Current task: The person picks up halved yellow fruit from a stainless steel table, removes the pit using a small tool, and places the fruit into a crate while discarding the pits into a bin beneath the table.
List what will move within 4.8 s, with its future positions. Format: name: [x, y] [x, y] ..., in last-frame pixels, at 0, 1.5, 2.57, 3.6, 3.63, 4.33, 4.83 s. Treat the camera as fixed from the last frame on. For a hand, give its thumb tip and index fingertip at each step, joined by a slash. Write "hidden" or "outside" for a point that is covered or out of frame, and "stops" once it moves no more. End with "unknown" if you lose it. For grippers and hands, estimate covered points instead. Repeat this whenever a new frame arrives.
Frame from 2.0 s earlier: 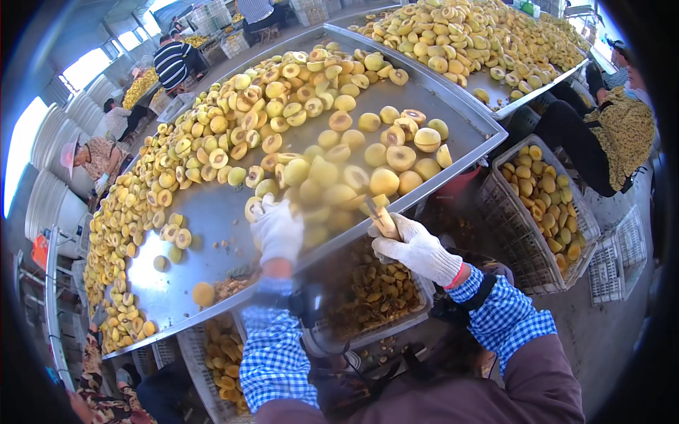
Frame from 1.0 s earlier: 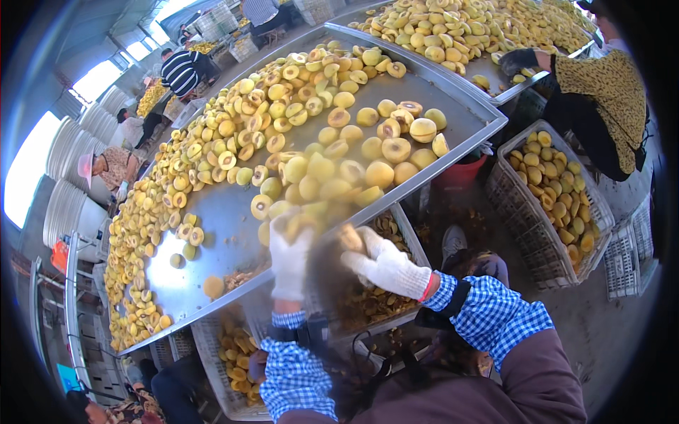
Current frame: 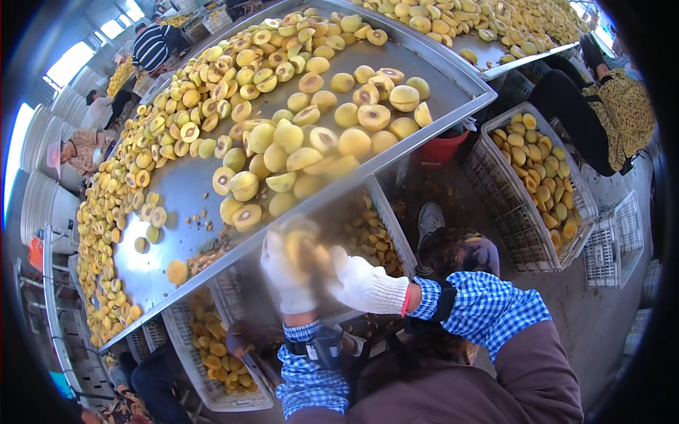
wooden-handled pitting tool: [321, 258] [319, 270] [339, 239] [318, 254] [316, 254] [315, 266] [314, 275]
yellow peach half: [300, 244] [304, 246] [196, 336] hidden hidden hidden hidden
yellow peach half: [247, 217] [247, 217] [247, 217] [283, 243] [284, 244] [297, 250] [303, 254]
left hand: [271, 227]/[294, 220] [265, 221]/[306, 222] [171, 323]/[173, 322] [241, 239]/[273, 220] [245, 240]/[276, 221] [260, 229]/[294, 223] [277, 217]/[314, 231]
right hand: [330, 286]/[333, 258] [324, 291]/[322, 281] [340, 263]/[351, 247] [322, 281]/[324, 259] [321, 282]/[324, 258] [321, 290]/[325, 272] [322, 302]/[321, 303]

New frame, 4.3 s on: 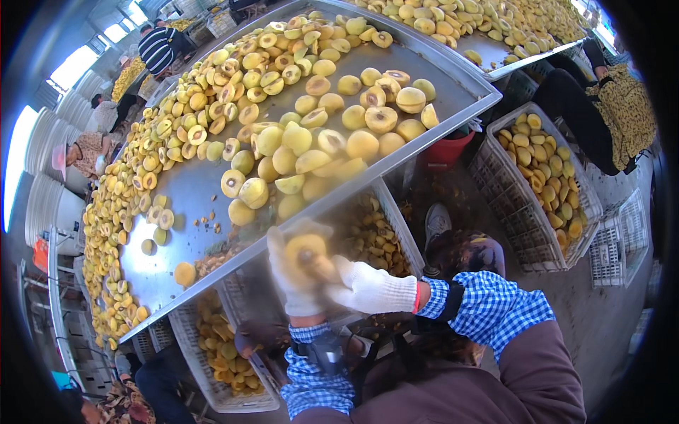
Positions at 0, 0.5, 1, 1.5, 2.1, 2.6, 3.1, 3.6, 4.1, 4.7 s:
wooden-handled pitting tool: [324, 268] [323, 277] [320, 263] [343, 249] [302, 206] [254, 231] [291, 251] [327, 257] [322, 262] [331, 262]
yellow peach half: [306, 252] [312, 256] [269, 267] hidden hidden hidden hidden hidden hidden hidden
yellow peach half: hidden hidden hidden [256, 195] [281, 220] [254, 233] [257, 259] [308, 242] [306, 244] [310, 253]
left hand: [269, 231]/[302, 226] [286, 219]/[322, 233] [236, 248]/[268, 240] [258, 212]/[234, 187] [287, 221]/[270, 199] [230, 224]/[254, 210] [222, 244]/[247, 236] [267, 229]/[302, 215] [272, 232]/[300, 219] [278, 229]/[303, 224]
right hand: [330, 292]/[334, 274] [331, 303]/[330, 305] [337, 287]/[344, 285] [345, 275]/[345, 274] [284, 244]/[286, 200] [256, 251]/[245, 206] [286, 272]/[296, 251] [329, 284]/[337, 265] [329, 285]/[334, 268] [337, 286]/[342, 265]

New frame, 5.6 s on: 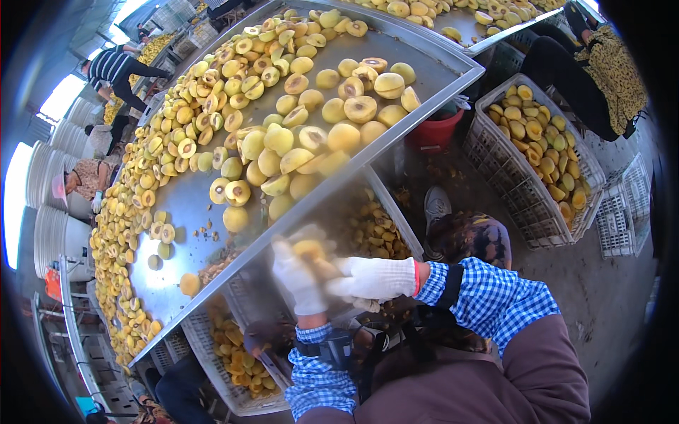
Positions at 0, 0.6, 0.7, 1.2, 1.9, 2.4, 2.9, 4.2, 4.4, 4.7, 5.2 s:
wooden-handled pitting tool: [324, 269] [330, 259] [338, 247] [326, 234] [324, 250] [326, 252] [327, 257] [328, 260] [328, 263] [329, 266] [327, 269]
yellow peach half: [238, 192] [238, 192] [238, 192] [241, 195] [294, 245] [297, 245] [307, 240] [315, 243] stops
left hand: [272, 236]/[310, 230] [220, 248]/[198, 246] [237, 211]/[214, 206] [241, 202]/[236, 186] [273, 234]/[285, 219] [273, 231]/[286, 219] [272, 231]/[296, 221] [284, 232]/[306, 221] [274, 225]/[311, 220] [283, 219]/[324, 223] [288, 217]/[321, 227]
right hand: [331, 289]/[335, 292] [337, 279]/[351, 281] [342, 270]/[350, 275] [327, 260]/[333, 258] [326, 276]/[331, 257] [330, 277]/[334, 255] [336, 287]/[334, 267] [336, 289]/[338, 285] [336, 292]/[338, 289] [337, 292]/[343, 291] [335, 295]/[338, 297]

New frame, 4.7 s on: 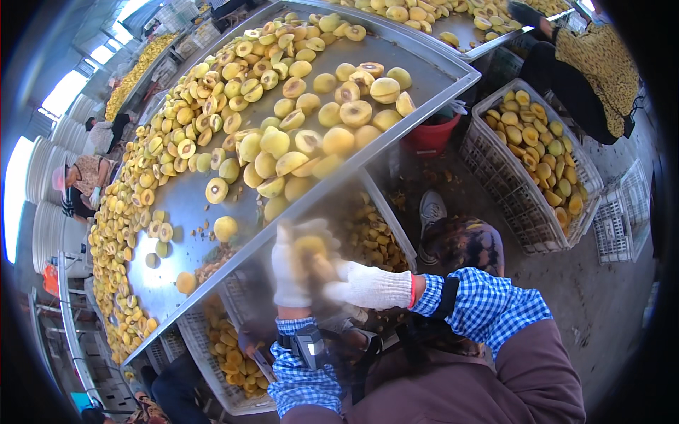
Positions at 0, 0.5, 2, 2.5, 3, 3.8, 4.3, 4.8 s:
wooden-handled pitting tool: [321, 267] [319, 270] [328, 247] [316, 253] [320, 248] [325, 272] [323, 266] [326, 273]
yellow peach half: [225, 228] [225, 228] [217, 216] [280, 241] [288, 255] [288, 271] [302, 255] [309, 256]
left hand: [277, 221]/[318, 225] [282, 218]/[314, 229] [208, 215]/[222, 205] [252, 235]/[281, 212] [256, 238]/[292, 227] [251, 253]/[286, 240] [273, 238]/[298, 231] [283, 228]/[302, 231]
right hand: [329, 293]/[334, 292] [326, 296]/[330, 298] [329, 280]/[332, 272] [320, 278]/[322, 252] [337, 265]/[333, 244] [330, 292]/[336, 270] [333, 289]/[339, 266] [335, 297]/[339, 279]

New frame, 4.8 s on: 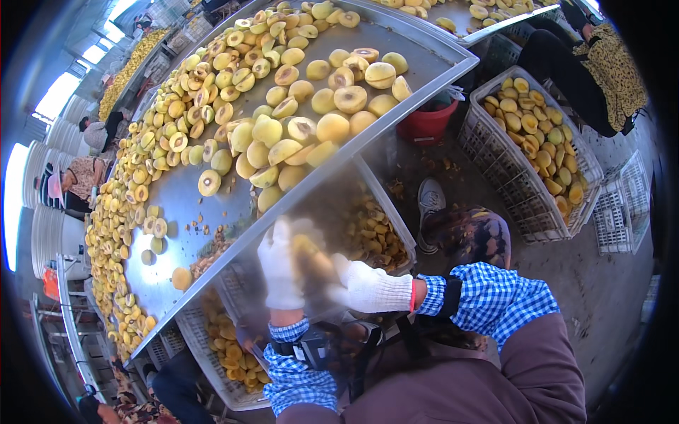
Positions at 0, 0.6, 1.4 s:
left hand: [277, 220]/[296, 223] [264, 228]/[293, 223] [265, 231]/[288, 222]

